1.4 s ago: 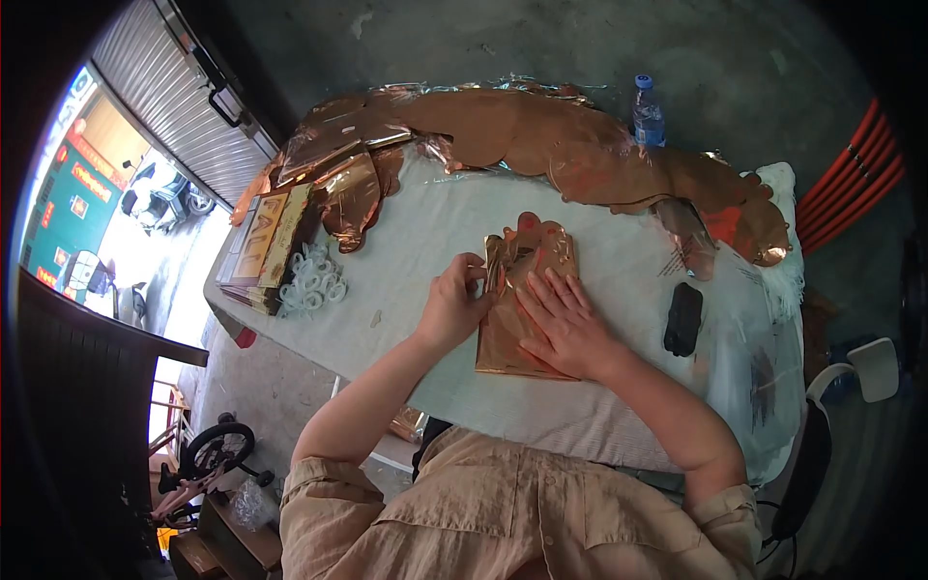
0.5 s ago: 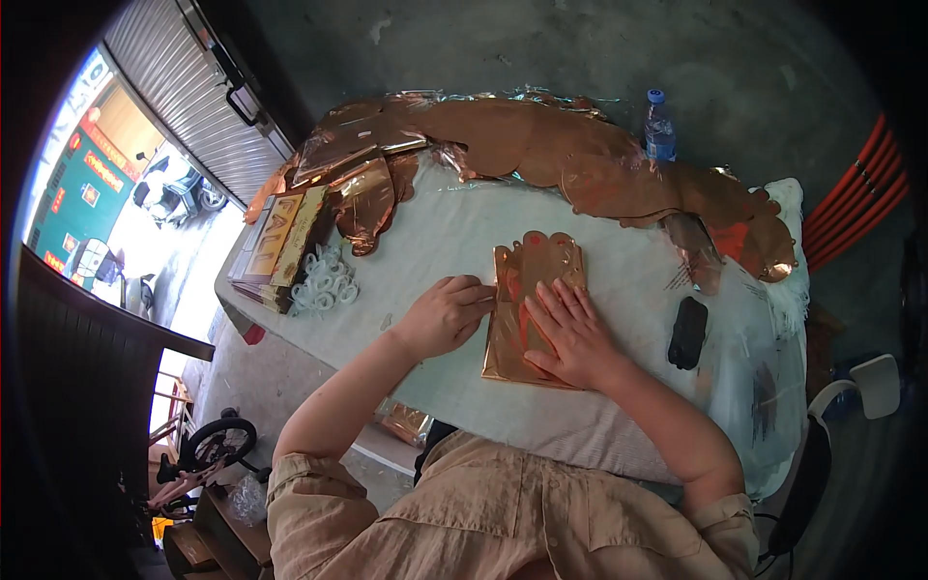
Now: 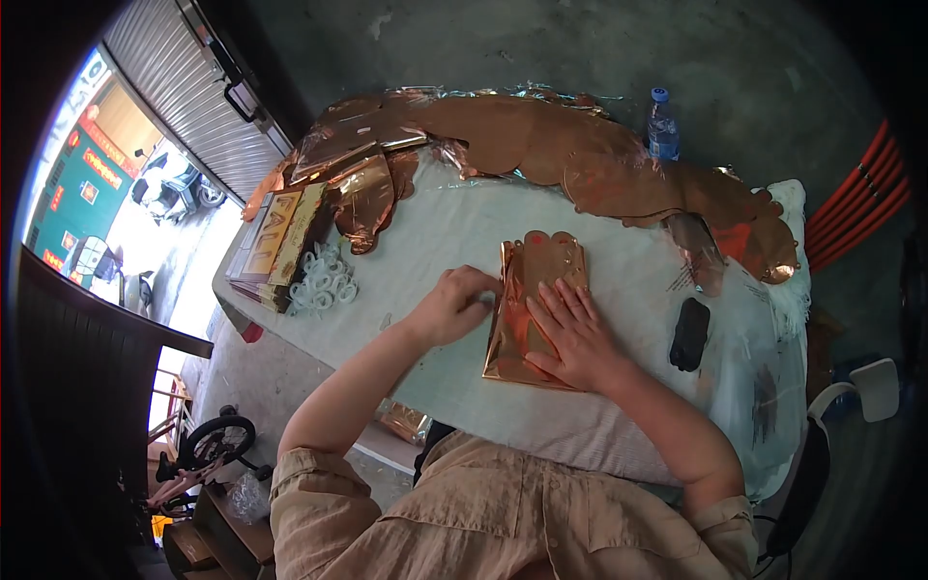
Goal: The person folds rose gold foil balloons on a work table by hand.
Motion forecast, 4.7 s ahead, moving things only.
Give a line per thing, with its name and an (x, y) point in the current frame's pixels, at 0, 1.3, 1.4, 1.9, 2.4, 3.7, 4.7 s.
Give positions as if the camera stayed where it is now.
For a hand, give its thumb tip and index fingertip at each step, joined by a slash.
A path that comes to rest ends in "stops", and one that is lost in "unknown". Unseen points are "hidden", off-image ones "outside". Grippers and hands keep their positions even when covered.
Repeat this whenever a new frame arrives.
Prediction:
folded rose gold foil balloon: (535, 312) (533, 310) (533, 309) (538, 317) (537, 330) (559, 377) (552, 386)
left hand: (484, 310)/(499, 294) (500, 280)/(483, 278) (503, 280)/(486, 280) (492, 290)/(481, 291) (488, 299)/(482, 296) (508, 381)/(522, 357) (526, 411)/(530, 374)

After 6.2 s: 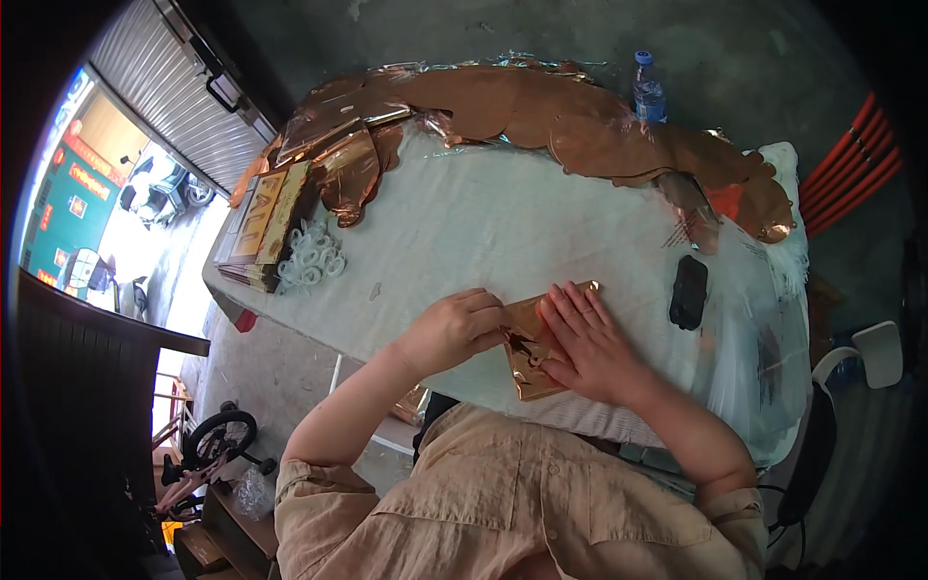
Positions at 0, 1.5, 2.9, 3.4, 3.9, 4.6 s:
left hand: (501, 337)/(510, 321) (502, 334)/(504, 324) (507, 327)/(510, 316) (512, 328)/(498, 323) (514, 356)/(511, 336) (517, 369)/(524, 347)

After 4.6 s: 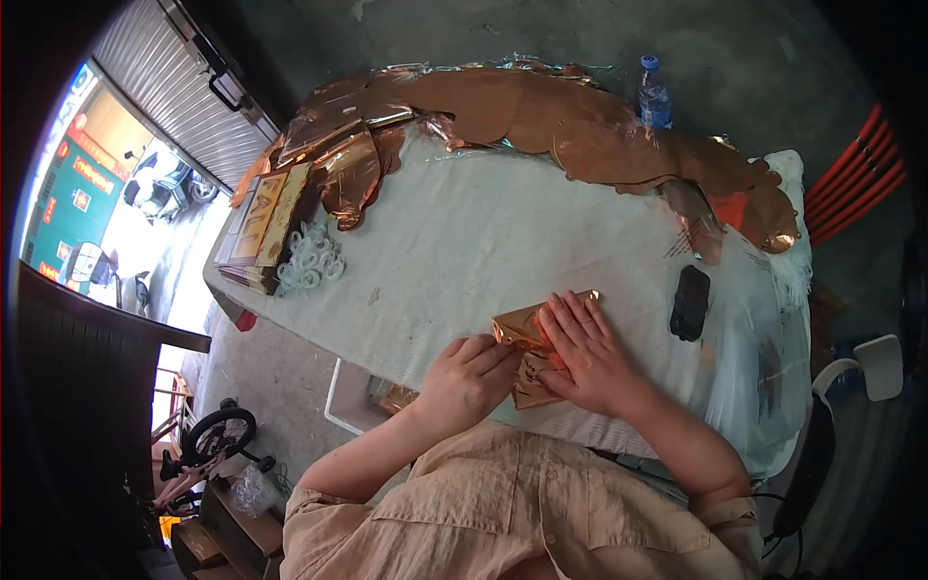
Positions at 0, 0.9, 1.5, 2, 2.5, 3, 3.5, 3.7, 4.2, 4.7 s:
left hand: (514, 379)/(522, 357) (494, 347)/(498, 338) (493, 348)/(498, 336) (492, 337)/(505, 327) (492, 337)/(502, 330) (492, 344)/(502, 334) (492, 344)/(508, 337) (492, 345)/(506, 339) (492, 346)/(503, 340) (492, 341)/(507, 332)

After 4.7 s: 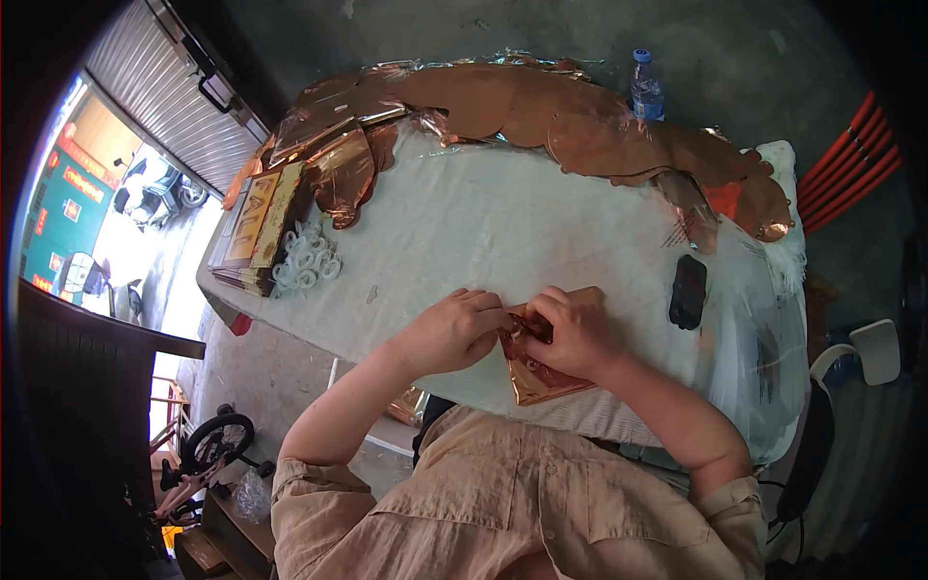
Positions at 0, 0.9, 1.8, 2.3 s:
left hand: (494, 335)/(510, 326) (501, 325)/(497, 308) (483, 346)/(501, 329) (504, 377)/(523, 333)
right hand: (523, 338)/(536, 321) (523, 338)/(536, 319) (521, 339)/(520, 305) (527, 337)/(528, 291)

